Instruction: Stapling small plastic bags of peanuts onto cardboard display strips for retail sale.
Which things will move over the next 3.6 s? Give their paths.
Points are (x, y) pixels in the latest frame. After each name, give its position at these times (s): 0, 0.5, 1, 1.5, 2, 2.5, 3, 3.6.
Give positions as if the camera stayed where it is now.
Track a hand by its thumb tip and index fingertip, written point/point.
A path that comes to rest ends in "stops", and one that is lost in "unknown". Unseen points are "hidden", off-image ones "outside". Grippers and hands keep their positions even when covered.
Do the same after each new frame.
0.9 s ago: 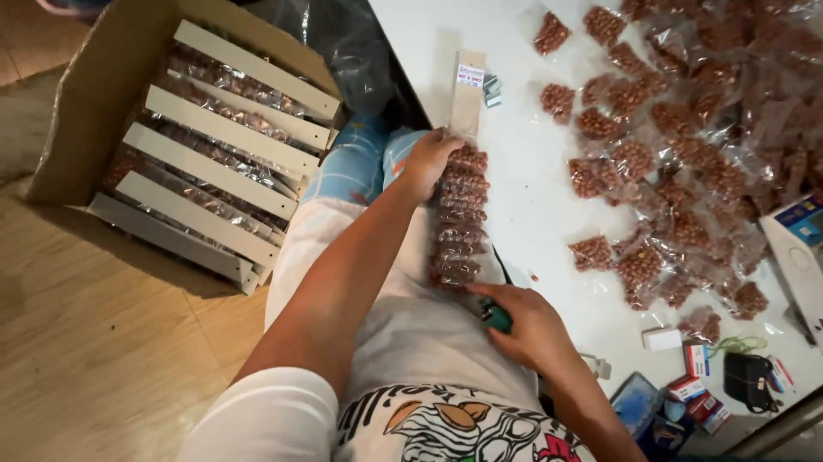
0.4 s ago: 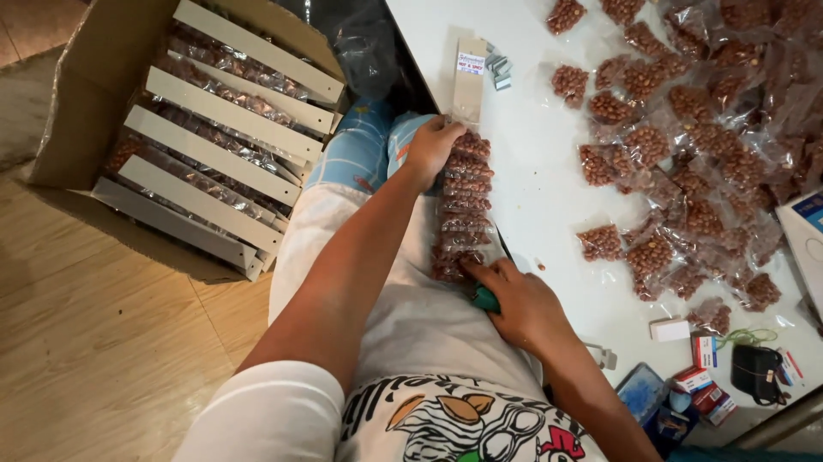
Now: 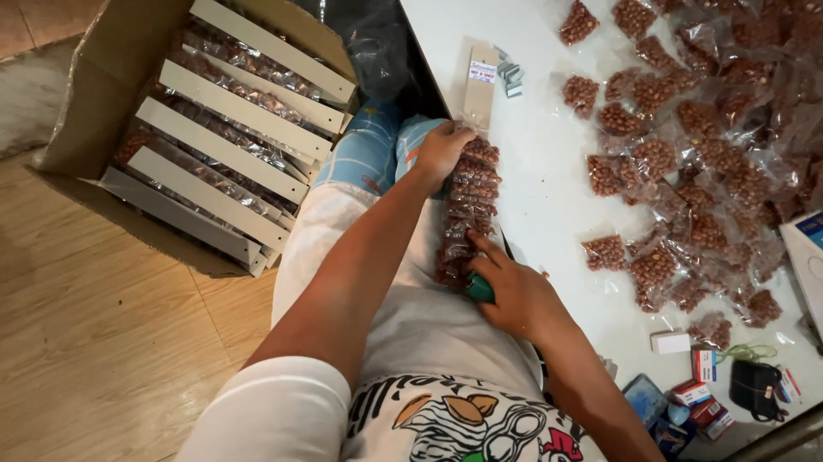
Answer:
green stapler: (480, 287) (479, 251) (548, 248) (645, 238) (641, 157) (612, 124) (621, 113) (640, 135)
cardboard display strip with stapled peanut bags: (473, 172) (472, 171) (467, 174) (484, 161) (528, 166) (532, 158) (538, 172) (516, 174)
small plastic bag of peanuts: (653, 267) (653, 267) (653, 267) (608, 223) (553, 170) (543, 164) (568, 165) (547, 160)
left hand: (484, 135)/(475, 132) (484, 133)/(474, 130) (480, 135)/(477, 130) (493, 128)/(485, 123) (546, 134)/(552, 116) (539, 129)/(546, 118) (546, 130)/(567, 90) (513, 135)/(519, 117)
right hand: (482, 304)/(471, 275) (476, 267)/(472, 240) (535, 258)/(532, 231) (611, 238)/(658, 245) (590, 157)/(609, 152) (568, 137)/(584, 128) (699, 39)/(650, 53) (601, 135)/(623, 137)

